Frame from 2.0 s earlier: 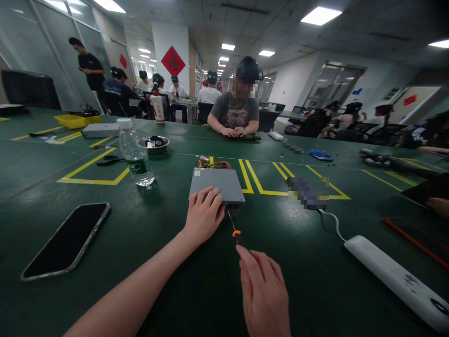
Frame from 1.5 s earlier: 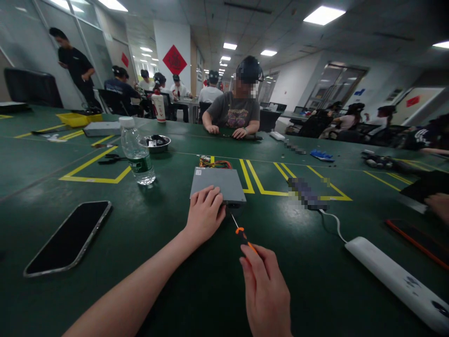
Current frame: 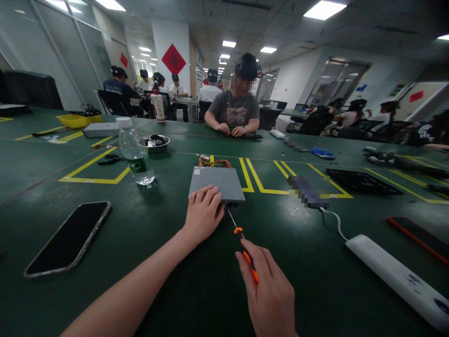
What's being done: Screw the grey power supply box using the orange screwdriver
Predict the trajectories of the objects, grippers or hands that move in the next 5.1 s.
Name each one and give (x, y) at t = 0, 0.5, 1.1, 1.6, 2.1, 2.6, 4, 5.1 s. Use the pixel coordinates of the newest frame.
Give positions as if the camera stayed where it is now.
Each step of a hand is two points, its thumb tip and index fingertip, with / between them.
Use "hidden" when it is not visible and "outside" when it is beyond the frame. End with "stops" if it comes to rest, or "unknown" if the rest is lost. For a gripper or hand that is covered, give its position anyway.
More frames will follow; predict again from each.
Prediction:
orange and black screwdriver: (241, 239) (238, 242) (255, 246) (258, 243) (259, 239) (260, 240) (254, 239) (256, 240)
right hand: (243, 258)/(242, 243) (239, 257)/(239, 243) (256, 261)/(257, 249) (260, 260)/(259, 244) (263, 262)/(261, 247) (263, 265)/(258, 247) stops

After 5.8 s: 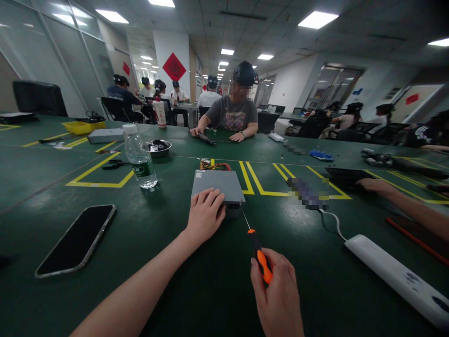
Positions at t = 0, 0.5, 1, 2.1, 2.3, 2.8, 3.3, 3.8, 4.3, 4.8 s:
orange and black screwdriver: (255, 241) (247, 243) (245, 237) (240, 237) (238, 239) (235, 242) (245, 236) (240, 238) (245, 235) (244, 236)
right hand: (252, 264)/(258, 248) (254, 267)/(259, 254) (247, 257)/(253, 245) (243, 264)/(241, 245) (239, 265)/(239, 247) (232, 270)/(234, 251) (249, 259)/(246, 243) (238, 262)/(243, 242) (250, 257)/(247, 241) (245, 261)/(247, 242)

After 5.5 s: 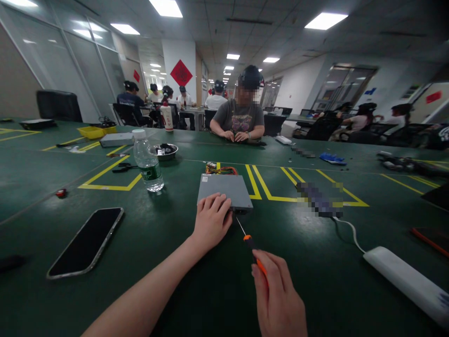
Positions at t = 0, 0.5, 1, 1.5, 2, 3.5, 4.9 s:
orange and black screwdriver: (250, 244) (250, 246) (247, 249) (250, 251) (243, 253) (257, 254) (257, 251)
right hand: (255, 270)/(253, 253) (253, 271)/(252, 253) (245, 272)/(251, 254) (252, 267)/(255, 252) (245, 254)/(238, 255) (258, 257)/(253, 259) (264, 287)/(244, 277)

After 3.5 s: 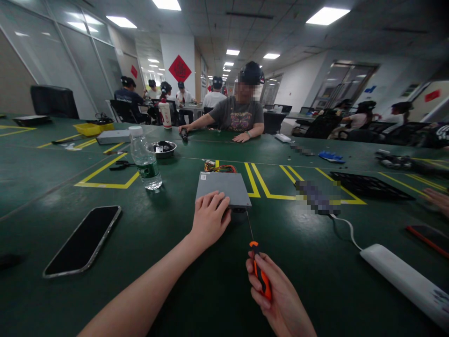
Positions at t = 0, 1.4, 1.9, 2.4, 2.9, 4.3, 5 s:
right hand: (256, 256)/(251, 257) (261, 285)/(242, 275) (263, 294)/(249, 277) (255, 299)/(248, 279) (258, 300)/(245, 282) (259, 301)/(249, 272) (258, 301)/(246, 274)

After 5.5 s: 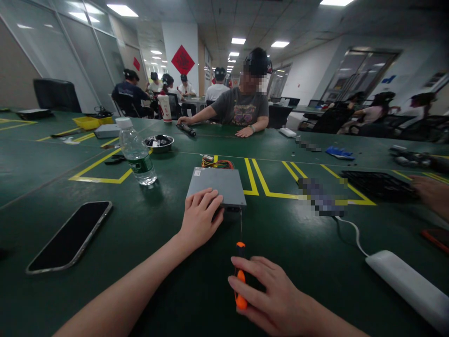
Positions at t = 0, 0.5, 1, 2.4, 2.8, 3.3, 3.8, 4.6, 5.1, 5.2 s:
orange and black screwdriver: (241, 252) (242, 252) (242, 253) (245, 252) (244, 253) (241, 253) (232, 254) (228, 255) (229, 248) (232, 251)
right hand: (248, 304)/(234, 283) (245, 309)/(235, 282) (244, 308)/(234, 282) (248, 311)/(238, 278) (240, 315)/(241, 282) (243, 308)/(239, 280) (240, 309)/(233, 283) (228, 315)/(218, 287) (229, 298)/(225, 276) (232, 296)/(223, 276)

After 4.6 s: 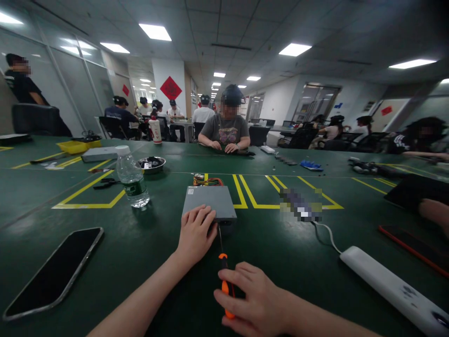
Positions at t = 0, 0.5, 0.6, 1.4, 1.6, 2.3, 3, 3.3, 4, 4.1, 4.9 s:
right hand: (227, 321)/(217, 296) (227, 307)/(223, 285) (230, 302)/(221, 284) (227, 326)/(225, 285) (225, 318)/(215, 292) (228, 307)/(226, 292) (227, 318)/(217, 291) (228, 315)/(226, 294) (225, 322)/(213, 292) (224, 321)/(215, 292) (231, 321)/(221, 284)

